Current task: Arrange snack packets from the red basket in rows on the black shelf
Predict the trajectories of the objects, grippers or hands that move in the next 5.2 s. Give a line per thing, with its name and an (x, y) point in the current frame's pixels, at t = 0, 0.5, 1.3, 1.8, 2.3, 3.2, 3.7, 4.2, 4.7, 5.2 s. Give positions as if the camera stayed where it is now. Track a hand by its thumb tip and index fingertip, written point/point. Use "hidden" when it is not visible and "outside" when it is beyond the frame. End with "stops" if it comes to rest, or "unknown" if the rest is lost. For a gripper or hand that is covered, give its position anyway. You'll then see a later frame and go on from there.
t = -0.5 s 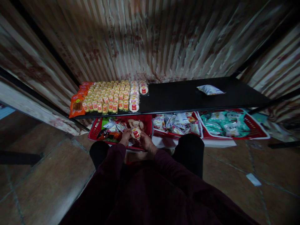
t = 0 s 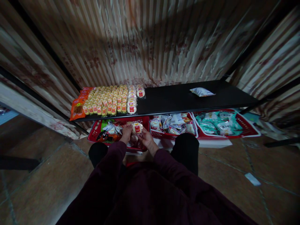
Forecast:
round white cake packet with red label: (137, 128) (141, 124) (140, 121) (142, 116) (145, 117) (145, 111) (144, 108) (145, 105) (146, 103) (145, 100)
left hand: (133, 127)/(131, 125) (137, 124)/(138, 122) (138, 119)/(140, 121) unknown
right hand: (141, 130)/(142, 126) (144, 128)/(145, 123) (144, 125)/(144, 120) (142, 120)/(143, 117) (146, 120)/(145, 119) (148, 114)/(150, 111) (149, 110)/(149, 108) (150, 107)/(150, 106) (150, 105)/(150, 104) (149, 102)/(149, 101)

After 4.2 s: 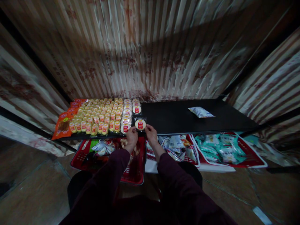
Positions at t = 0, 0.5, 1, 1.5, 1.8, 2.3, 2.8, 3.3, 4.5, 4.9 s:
round white cake packet with red label: (140, 124) (141, 122) (140, 117) (139, 115) (140, 114) (139, 113) stops
left hand: (136, 131)/(137, 128) (137, 129)/(139, 123) (139, 127)/(139, 120) (140, 126)/(138, 118) stops
right hand: (145, 127)/(145, 125) (145, 125)/(145, 123) (145, 121)/(145, 119) (144, 119)/(144, 117) (145, 118)/(145, 116) (144, 117)/(143, 115) stops

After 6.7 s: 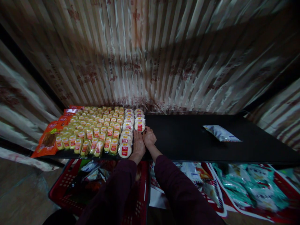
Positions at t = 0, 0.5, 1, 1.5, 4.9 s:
left hand: (140, 139)/(140, 131) (140, 139)/(141, 132) (141, 141)/(143, 133) (137, 158)/(141, 149) (115, 182)/(118, 181)
right hand: (145, 132)/(145, 128) (145, 133)/(145, 128) (146, 135)/(147, 130) (142, 152)/(138, 146) (124, 189)/(125, 184)

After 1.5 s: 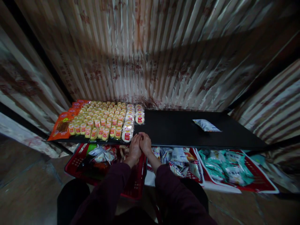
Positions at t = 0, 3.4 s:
left hand: (137, 142)/(141, 135) (119, 162)/(120, 161)
right hand: (142, 137)/(139, 133) (126, 166)/(127, 163)

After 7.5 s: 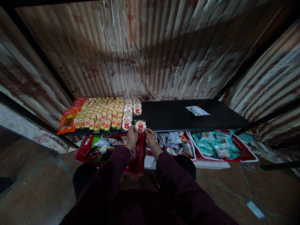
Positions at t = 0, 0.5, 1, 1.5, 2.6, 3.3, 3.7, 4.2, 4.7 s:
round white cake packet with red label: (140, 126) (141, 122) (141, 118) (140, 117) (139, 114) stops
left hand: (136, 130)/(136, 126) (138, 127)/(138, 122) (141, 126)/(140, 119) (141, 124)/(140, 118) (140, 122)/(138, 116) stops
right hand: (144, 129)/(144, 128) (145, 123)/(144, 123) (145, 120)/(145, 120) (144, 118)/(144, 119) (144, 117)/(144, 116) (144, 116)/(143, 116) (144, 115)/(145, 113) stops

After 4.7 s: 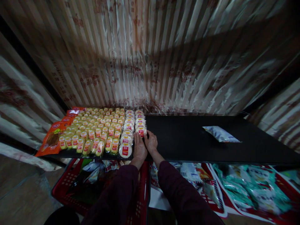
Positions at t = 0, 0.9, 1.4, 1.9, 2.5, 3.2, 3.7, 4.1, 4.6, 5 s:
left hand: (142, 143)/(140, 134) (141, 143)/(140, 134) (140, 143)/(141, 134) (141, 143)/(141, 135) (144, 139)/(143, 129) (149, 129)/(144, 121) (148, 127)/(143, 119) (147, 126)/(143, 118) (148, 126)/(143, 118) (150, 139)/(146, 128)
right hand: (146, 134)/(146, 132) (146, 134)/(147, 131) (145, 135)/(147, 132) (144, 133)/(147, 131) (146, 124)/(149, 123) (146, 113)/(145, 112) (145, 111)/(144, 113) (145, 110)/(143, 112) (148, 116)/(148, 114) (146, 116)/(145, 117)

